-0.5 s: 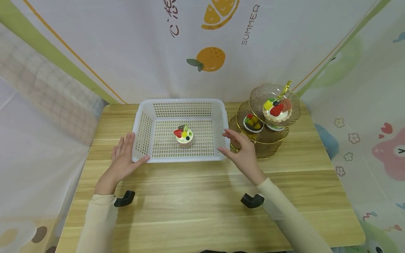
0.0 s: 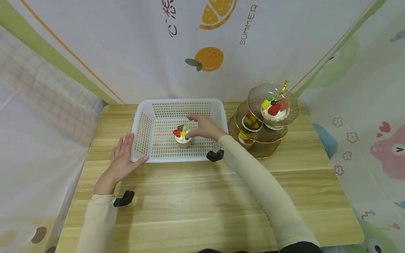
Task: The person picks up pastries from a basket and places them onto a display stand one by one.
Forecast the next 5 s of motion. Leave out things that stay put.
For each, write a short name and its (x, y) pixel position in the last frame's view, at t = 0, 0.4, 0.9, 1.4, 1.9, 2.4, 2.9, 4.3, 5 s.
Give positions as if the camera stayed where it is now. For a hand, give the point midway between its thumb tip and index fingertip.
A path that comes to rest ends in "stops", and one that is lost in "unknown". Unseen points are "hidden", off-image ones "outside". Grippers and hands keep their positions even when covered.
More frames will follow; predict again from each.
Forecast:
cream cupcake with fruit topping: (183, 136) (183, 135) (183, 135) (184, 124) (204, 125) (255, 145) (276, 156) (267, 144) (267, 138)
right hand: (183, 127) (182, 134) (182, 136) (183, 125) (205, 126) (255, 148) (276, 160) (269, 145) (268, 140)

